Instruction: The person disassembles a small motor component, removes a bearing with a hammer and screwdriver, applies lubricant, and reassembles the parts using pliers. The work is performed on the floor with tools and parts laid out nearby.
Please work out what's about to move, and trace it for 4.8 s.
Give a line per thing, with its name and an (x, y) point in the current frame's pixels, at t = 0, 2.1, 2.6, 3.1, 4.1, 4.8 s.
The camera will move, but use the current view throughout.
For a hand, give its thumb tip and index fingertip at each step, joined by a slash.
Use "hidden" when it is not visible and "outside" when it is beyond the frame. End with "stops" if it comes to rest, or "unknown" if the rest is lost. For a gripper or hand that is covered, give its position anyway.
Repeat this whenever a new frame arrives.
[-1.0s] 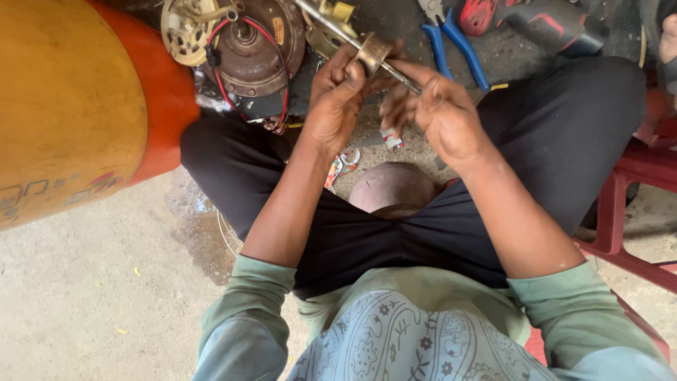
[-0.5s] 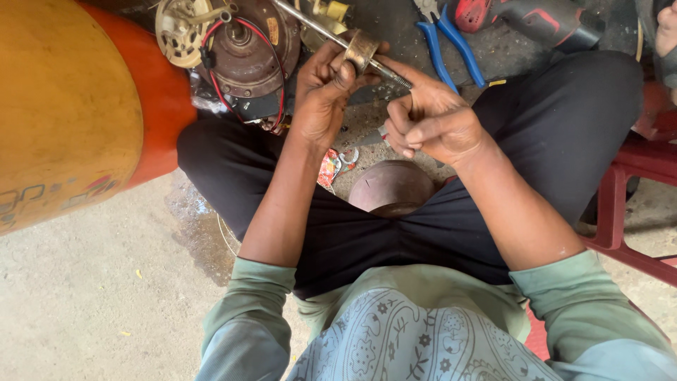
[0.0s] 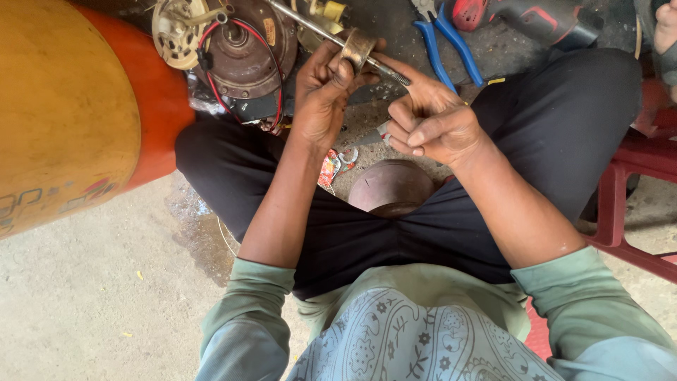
cylindrical metal motor rotor: (357, 50) (424, 80) (439, 65) (470, 43) (443, 75) hidden
thin steel motor shaft: (338, 40) (422, 61) (442, 39) (471, 13) (448, 78) hidden
grey metal pipe: hidden hidden hidden outside (382, 81) (384, 94)
small grey sandpaper scrap: (369, 138) hidden hidden (442, 157) stops
right hand: (418, 139)/(371, 57) (411, 89)/(408, 70) (426, 72)/(424, 55) (449, 51)/(474, 32) (435, 103)/(442, 57) (386, 87)/(366, 65)

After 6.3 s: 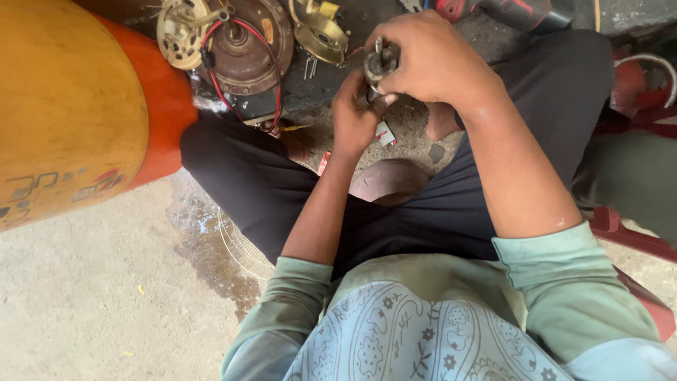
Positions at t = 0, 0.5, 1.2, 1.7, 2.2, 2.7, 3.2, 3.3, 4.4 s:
cylindrical metal motor rotor: (381, 61) (395, 72) (388, 69) (385, 76) (370, 73) (360, 76) (379, 60) (375, 57) (370, 80)
thin steel motor shaft: (379, 48) (408, 58) (392, 50) (392, 60) (372, 59) (359, 63) (382, 39) (380, 39) (374, 67)
grey metal pipe: (373, 93) (377, 93) (376, 98) (373, 100) (360, 94) (366, 100) (372, 105) (377, 110) (363, 95)
left hand: (393, 99)/(378, 75) (395, 100)/(380, 70) (396, 103)/(381, 73) (389, 99)/(373, 70) (376, 100)/(360, 69) (367, 100)/(359, 69) (383, 97)/(371, 78) (377, 92)/(374, 79) (374, 102)/(362, 69)
right hand: (384, 85)/(374, 48) (399, 93)/(390, 55) (391, 90)/(377, 52) (389, 99)/(375, 56) (373, 99)/(361, 56) (368, 95)/(354, 62) (374, 81)/(384, 46) (373, 70)/(379, 49) (365, 102)/(369, 66)

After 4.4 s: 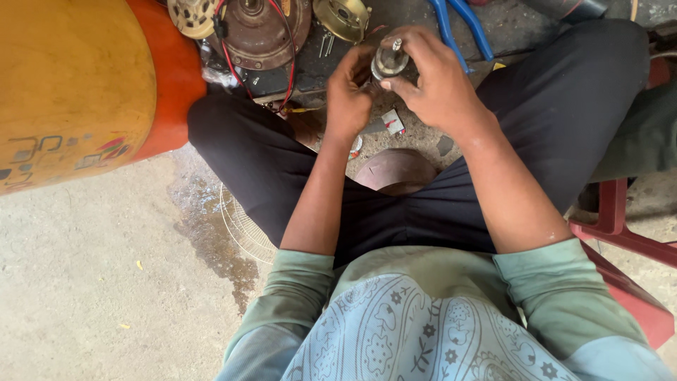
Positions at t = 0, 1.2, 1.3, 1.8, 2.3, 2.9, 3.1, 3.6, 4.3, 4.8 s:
cylindrical metal motor rotor: (390, 60) (384, 83) (383, 84) (384, 76) (392, 68) (391, 60) stops
thin steel motor shaft: (396, 47) (384, 80) (383, 83) (385, 75) (394, 66) (393, 56) stops
wooden-handled hammer: hidden hidden hidden hidden (477, 116) (462, 81) (474, 58) (436, 87) (473, 68) (482, 65)
left hand: (389, 86)/(380, 50) (414, 68)/(385, 58) (415, 71)/(386, 58) (417, 67)/(386, 56) (418, 59)/(395, 52) (429, 51)/(398, 42) (428, 51)/(398, 41) (424, 46)/(391, 26) (429, 48)/(398, 40) (427, 48)/(397, 37)
right hand: (383, 84)/(390, 45) (431, 3)/outside outside outside (446, 148)/(447, 114) (425, 91)/(435, 54) (418, 75)/(430, 73) (403, 103)/(417, 75) (441, 88)/(449, 58) (439, 81)/(440, 73)

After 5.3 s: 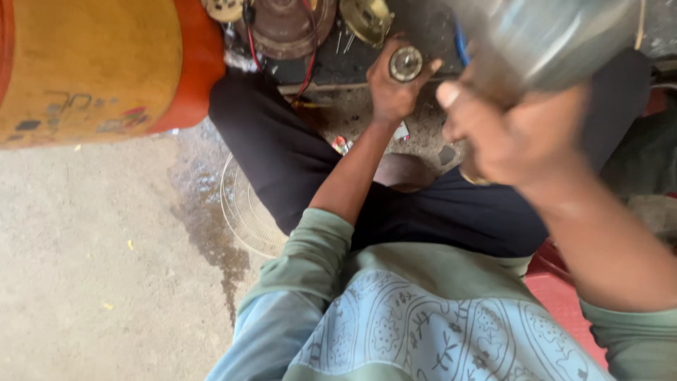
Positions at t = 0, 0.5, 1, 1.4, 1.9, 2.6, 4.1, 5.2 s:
cylindrical metal motor rotor: (405, 64) (403, 67) (404, 67) (405, 67) (407, 67) (401, 70) (420, 44) hidden
thin steel motor shaft: (406, 61) (404, 67) (404, 67) (404, 68) hidden hidden hidden (378, 144)
wooden-handled hammer: (508, 69) (453, 82) (437, 103) (455, 75) (458, 82) (460, 49) outside outside
left hand: (441, 60)/(413, 45) (438, 60)/(411, 37) (428, 64)/(407, 36) (434, 59)/(414, 37) (433, 68)/(412, 49) (433, 66)/(407, 55) (446, 55)/(420, 32) (356, 39)/(345, 23)
right hand: (442, 93)/(456, 65) (435, 86)/(443, 76) (410, 114)/(424, 100) (424, 93)/(436, 72) (420, 102)/(437, 94) (450, 69)/(467, 33) (461, 29)/outside unknown

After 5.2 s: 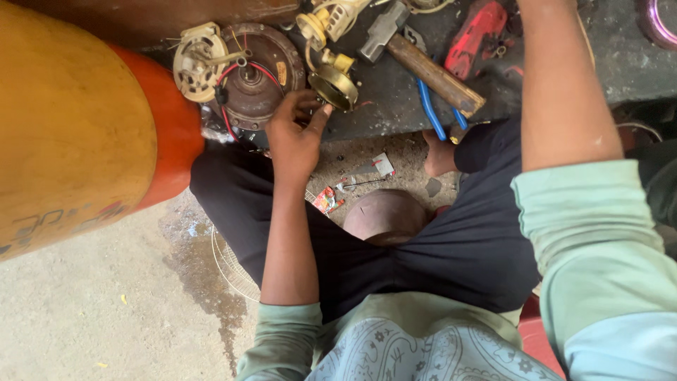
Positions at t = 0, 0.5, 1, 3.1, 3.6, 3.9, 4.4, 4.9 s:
brass motor end cover with bearing: hidden hidden (460, 25) (386, 103) stops
green-handled screwdriver: hidden hidden hidden hidden hidden hidden (463, 145) (489, 188)
left hand: (327, 108)/(314, 94) (333, 107)/(321, 99) (375, 141)/(367, 113) unknown

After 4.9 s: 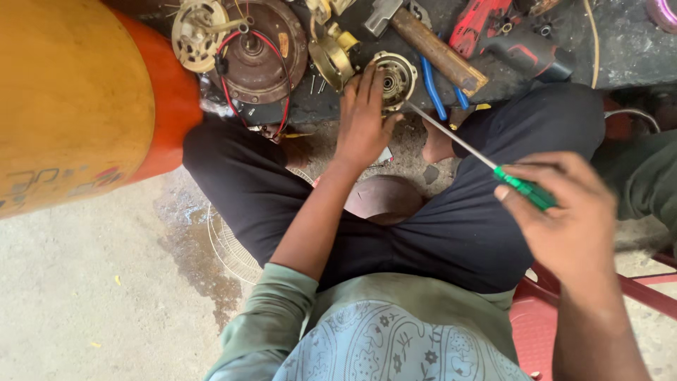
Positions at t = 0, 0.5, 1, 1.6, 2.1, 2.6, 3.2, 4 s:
green-handled screwdriver: (489, 164) (469, 87) (430, 55) (419, 36) (423, 36) (437, 34) (429, 94) hidden
left hand: (398, 115)/(379, 65) (406, 110)/(381, 68) (409, 107)/(371, 59) (410, 107)/(371, 55) (412, 104)/(371, 56) stops
right hand: (501, 191)/(510, 167) (501, 107)/(512, 96) (452, 63)/(458, 49) (446, 40)/(449, 17) (441, 35)/(463, 23) (450, 51)/(456, 33) (441, 114)/(443, 107) unknown

